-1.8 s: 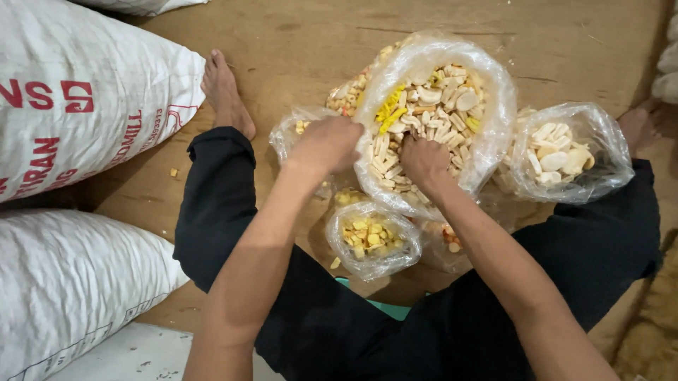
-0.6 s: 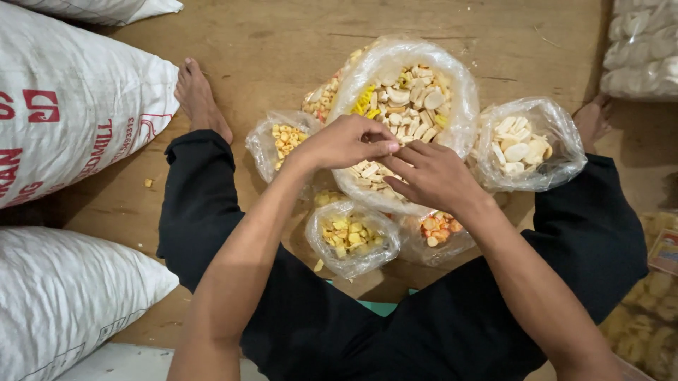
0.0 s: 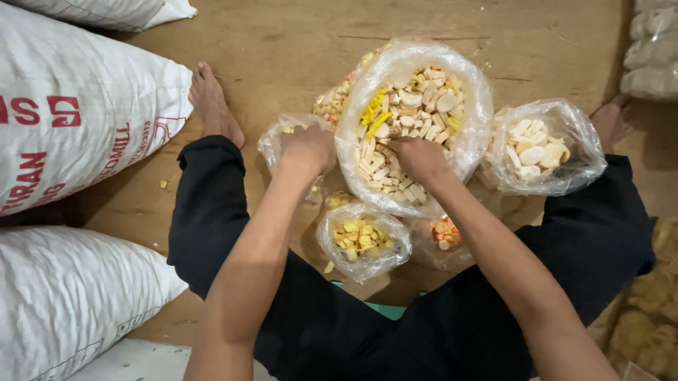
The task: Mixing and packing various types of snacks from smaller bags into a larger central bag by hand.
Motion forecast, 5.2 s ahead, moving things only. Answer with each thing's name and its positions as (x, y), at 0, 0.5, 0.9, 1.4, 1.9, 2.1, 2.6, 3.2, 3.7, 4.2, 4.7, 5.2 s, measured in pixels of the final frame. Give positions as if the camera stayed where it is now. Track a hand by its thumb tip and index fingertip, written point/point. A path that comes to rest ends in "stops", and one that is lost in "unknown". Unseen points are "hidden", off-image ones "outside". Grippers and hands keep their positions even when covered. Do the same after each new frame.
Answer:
left hand: (334, 162)/(325, 147) (346, 162)/(344, 143) (347, 164)/(345, 146) (352, 164)/(348, 147) (374, 159)/(384, 135) (397, 158)/(402, 149) (345, 159)/(341, 148) (403, 150)/(403, 142) (350, 157)/(348, 152) (329, 161)/(318, 148) (335, 161)/(325, 150) (335, 160)/(326, 150)
right hand: (397, 158)/(388, 155) (401, 154)/(398, 156) (395, 154)/(392, 154) (391, 161)/(391, 154) (395, 151)/(400, 140) (405, 151)/(401, 142) (412, 153)/(404, 142) (412, 145)/(410, 121) (404, 146)/(397, 121) (409, 153)/(412, 148) (405, 157)/(409, 158) (404, 155)/(409, 152)

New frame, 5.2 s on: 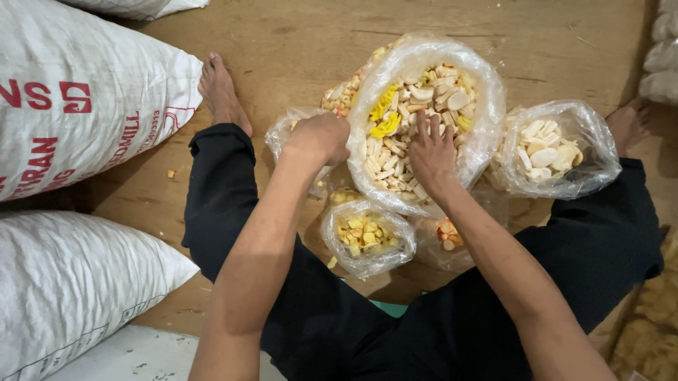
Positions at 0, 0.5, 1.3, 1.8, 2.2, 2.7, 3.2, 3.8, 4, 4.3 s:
left hand: (346, 155)/(336, 144) (380, 142)/(381, 118) (347, 156)/(335, 143) (363, 155)/(357, 141) (371, 159)/(369, 150) (381, 177)/(383, 183) (384, 179)/(388, 179) (382, 174)/(385, 175) (381, 174)/(384, 176) (387, 174)/(389, 174)
right hand: (415, 152)/(420, 150) (396, 128)/(396, 130) (396, 141)/(393, 138) (407, 168)/(409, 159) (444, 154)/(441, 145) (571, 151)/(637, 113) (515, 183)/(518, 183) (502, 175)/(506, 170) (477, 174)/(479, 171) (446, 175)/(444, 169)

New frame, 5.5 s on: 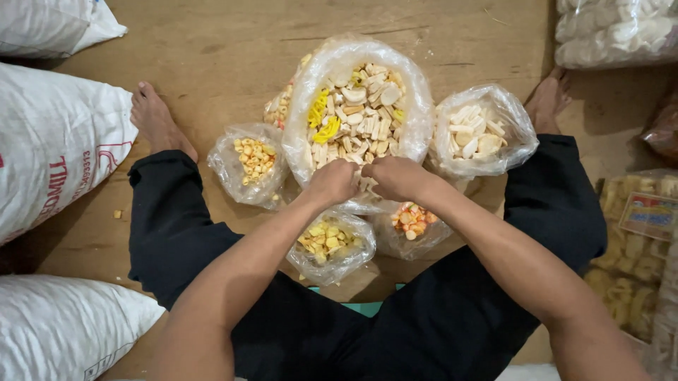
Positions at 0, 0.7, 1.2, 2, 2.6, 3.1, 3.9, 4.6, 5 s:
small cream cracker piece: hidden hidden hidden hidden (377, 142) (487, 136) hidden hidden hidden
left hand: (358, 191)/(359, 174) (359, 189)/(363, 175) (371, 187)/(367, 177) (352, 144)/(356, 130) (375, 144)/(372, 132) (360, 114)/(360, 112) (327, 85)/(329, 83) (321, 81)/(321, 78) (322, 82)/(323, 78)
right hand: (376, 191)/(368, 179) (375, 186)/(373, 172) (372, 185)/(368, 166) (432, 128)/(438, 120) (377, 154)/(375, 139) (494, 130)/(498, 136) (352, 183)/(334, 174) (365, 90)/(371, 72) (325, 160)/(307, 125)

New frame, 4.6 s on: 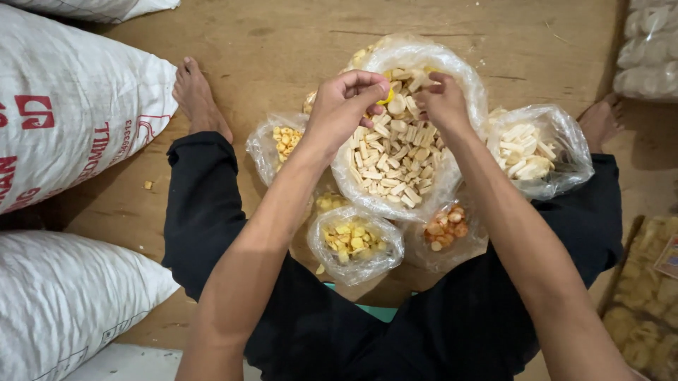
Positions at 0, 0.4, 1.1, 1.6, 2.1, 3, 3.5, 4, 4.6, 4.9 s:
pale yellow snack chip: hidden hidden hidden hidden hidden (389, 137) (375, 216) hidden hidden hidden
left hand: (387, 87)/(384, 83) (388, 87)/(387, 82) (389, 95)/(391, 89) (393, 96)/(394, 91) (390, 94)/(391, 91) (387, 152)/(388, 135) (384, 151)/(378, 122) (385, 150)/(377, 125) stops
right hand: (415, 95)/(423, 77) (364, 162)/(351, 125) (399, 156)/(387, 149) (379, 157)/(367, 149) (380, 155)/(379, 162) (395, 142)/(392, 137) (383, 224)/(375, 217) (379, 159)/(388, 153) (374, 160)/(380, 156) (379, 159)/(383, 151)

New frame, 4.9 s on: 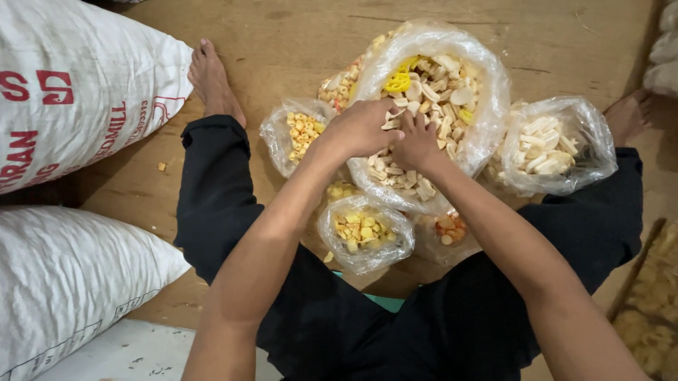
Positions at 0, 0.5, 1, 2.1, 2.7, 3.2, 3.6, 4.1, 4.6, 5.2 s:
left hand: (402, 139)/(396, 116) (392, 143)/(385, 121) (395, 144)/(385, 125) (392, 152)/(386, 130) (375, 153)/(375, 135) (370, 155)/(373, 138) (371, 157)/(371, 137) (373, 152)/(375, 137) (365, 152)/(365, 132) (369, 153)/(369, 132)
right hand: (393, 148)/(397, 140) (391, 193)/(385, 186) (397, 157)/(400, 152) (407, 146)/(412, 143) (395, 196)/(395, 188) (389, 159)/(394, 153) (385, 161)/(388, 155) (378, 156)/(384, 153) (381, 158)/(378, 158) (376, 165)/(376, 163)

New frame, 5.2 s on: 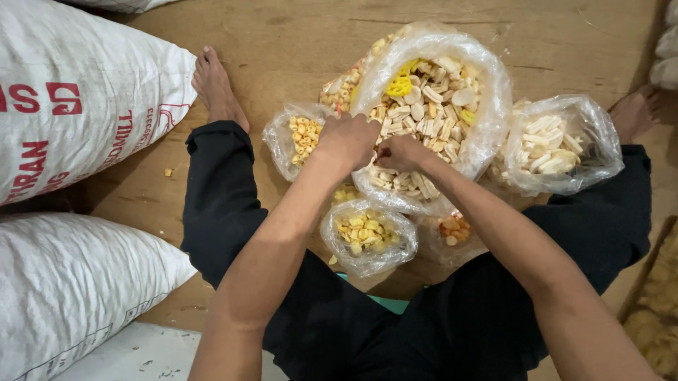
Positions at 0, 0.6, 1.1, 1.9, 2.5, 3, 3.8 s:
small orange snack pieces: hidden (375, 163) (379, 146) (414, 137) (433, 130) hidden hidden
left hand: (369, 154)/(369, 134) (363, 144)/(362, 121) (377, 143)/(376, 123) (415, 150)/(410, 139) (315, 149)/(303, 133) (404, 144)/(411, 124) (412, 145)/(415, 138)
right hand: (377, 166)/(378, 164) (375, 168)/(371, 165) (381, 153)/(378, 148) (420, 139)/(414, 134) (440, 126)/(436, 115) (419, 145)/(413, 132) (425, 140)/(418, 134)

